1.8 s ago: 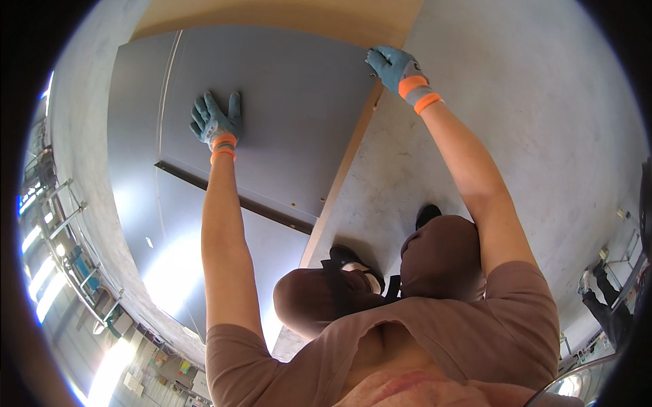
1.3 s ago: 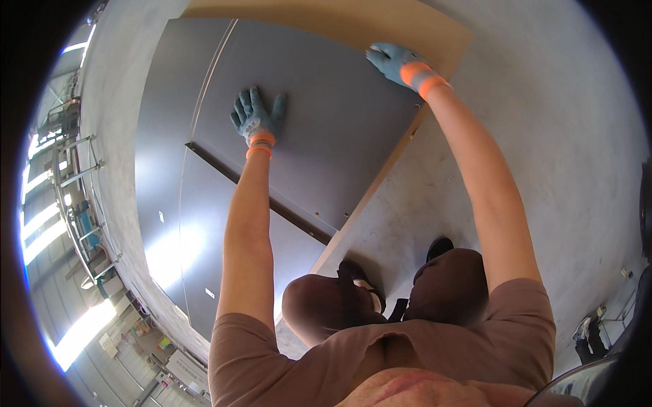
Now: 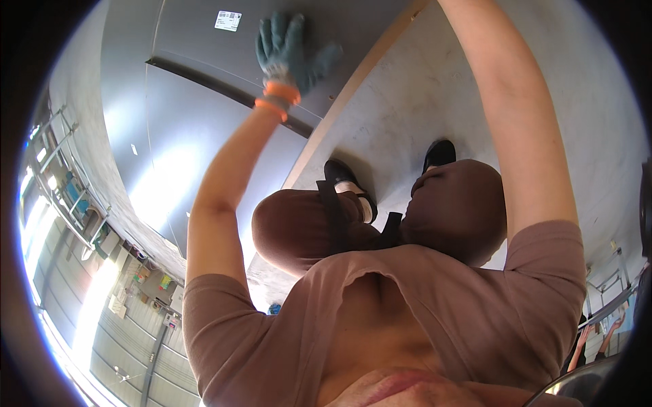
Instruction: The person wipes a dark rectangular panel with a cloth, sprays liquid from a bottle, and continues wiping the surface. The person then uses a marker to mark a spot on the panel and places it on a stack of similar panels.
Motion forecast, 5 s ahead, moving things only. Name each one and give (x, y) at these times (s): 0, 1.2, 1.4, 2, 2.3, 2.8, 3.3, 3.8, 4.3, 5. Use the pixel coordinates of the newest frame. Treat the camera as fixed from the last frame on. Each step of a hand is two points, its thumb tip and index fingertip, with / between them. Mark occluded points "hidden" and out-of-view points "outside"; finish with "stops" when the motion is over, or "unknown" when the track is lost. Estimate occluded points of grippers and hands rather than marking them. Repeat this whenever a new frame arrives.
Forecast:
left hand: (335, 53)/(298, 16) (336, 97)/(320, 62) stops

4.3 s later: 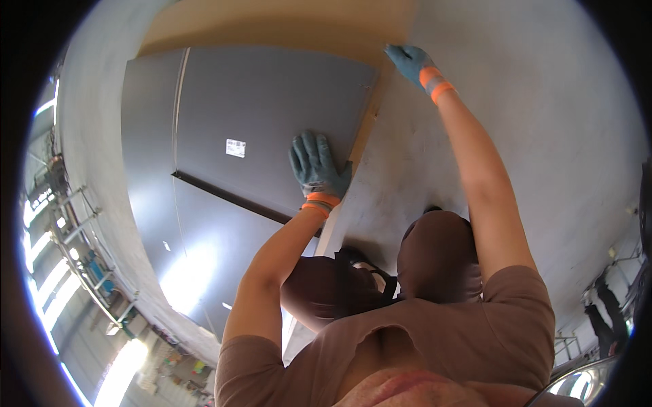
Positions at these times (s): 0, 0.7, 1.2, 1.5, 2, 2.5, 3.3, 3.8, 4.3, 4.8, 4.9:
left hand: (347, 163)/(320, 133) (348, 166)/(323, 138) (346, 170)/(321, 140) (346, 168)/(322, 143) (347, 169)/(322, 140) (347, 170)/(322, 138) (311, 164)/(280, 149) (254, 176)/(239, 198) (257, 165)/(248, 184) (271, 159)/(254, 186) (269, 161)/(253, 186)
right hand: (385, 52)/(390, 59) (379, 49)/(381, 54) (353, 44)/(346, 53) (352, 44)/(344, 54) (338, 73)/(330, 65) (338, 69)/(330, 64) (339, 69)/(329, 66) (343, 68)/(333, 65) (369, 69)/(359, 57) (306, 42)/(303, 33) (310, 47)/(310, 41)

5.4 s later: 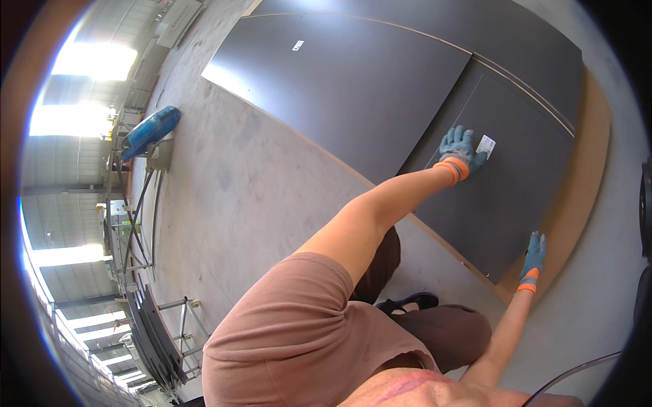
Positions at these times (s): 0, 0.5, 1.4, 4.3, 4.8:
dark gray rectangular panel with white label: (491, 175) (491, 175) (485, 169) (471, 172) (471, 172)
left hand: (483, 156)/(466, 131) (512, 168)/(498, 147) (380, 175)/(361, 201) (454, 237)/(448, 247) (454, 238)/(448, 247)
right hand: (536, 233)/(540, 231) (560, 234)/(570, 236) (563, 128)/(567, 125) unknown

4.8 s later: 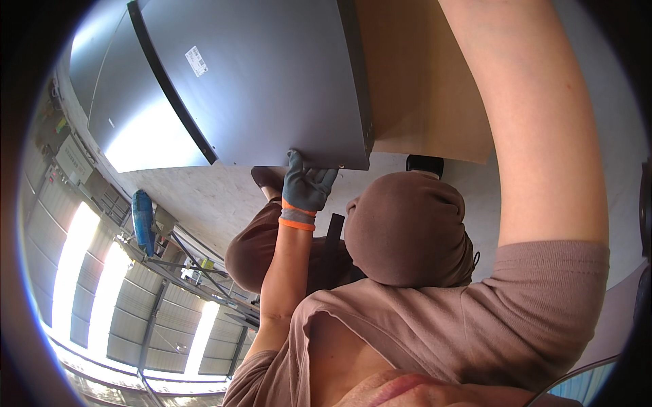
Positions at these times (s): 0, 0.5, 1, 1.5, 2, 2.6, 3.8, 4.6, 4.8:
dark gray rectangular panel with white label: (257, 61) (254, 60) (253, 52) (253, 52) (254, 51) (254, 50) (252, 47) (252, 55) (244, 62)
left hand: (291, 149)/(310, 146) (290, 148)/(307, 145) (291, 150)/(307, 145) (292, 150)/(311, 146) (293, 150)/(312, 145) (294, 150)/(313, 145) (288, 146)/(297, 141) (282, 143)/(290, 138) (278, 150)/(286, 150)

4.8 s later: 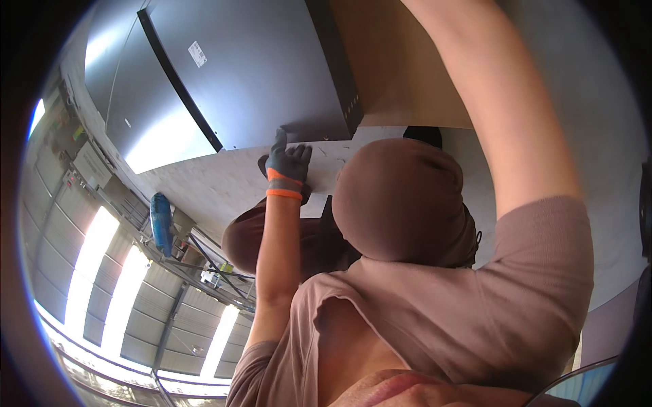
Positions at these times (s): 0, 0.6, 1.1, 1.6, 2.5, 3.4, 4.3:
left hand: (277, 129)/(286, 132) (338, 127)/(325, 93) (343, 117)/(330, 95) (339, 122)/(329, 95) (339, 123)/(328, 97) (252, 135)/(231, 127) (327, 114)/(335, 109)
right hand: outside (394, 67)/(397, 45) (368, 101)/(376, 79) (320, 41)/(336, 6) (323, 40)/(336, 8) (319, 57)/(303, 25) (320, 85)/(261, 78)

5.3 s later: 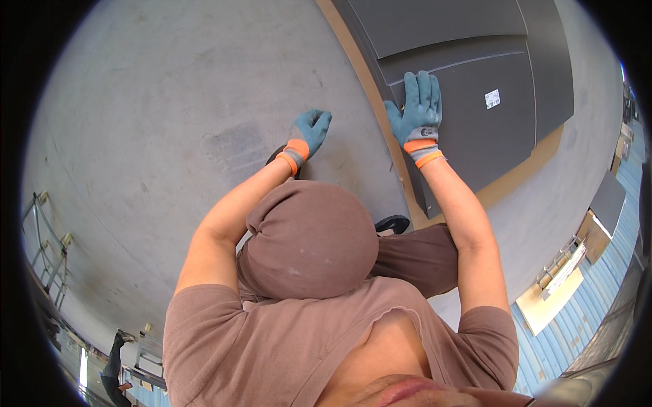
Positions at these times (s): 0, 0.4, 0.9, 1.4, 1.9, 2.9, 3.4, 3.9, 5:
left hand: (328, 115)/(327, 118) (331, 112)/(329, 114) (401, 82)/(377, 73) (416, 82)/(379, 73) (420, 82)/(376, 72) unknown
right hand: (390, 103)/(408, 75) (391, 104)/(408, 76) (396, 102)/(410, 76) (400, 100)/(410, 74) (398, 98)/(409, 73) (396, 100)/(410, 74) (396, 100)/(409, 74) (397, 100)/(409, 73) (475, 156)/(485, 150)

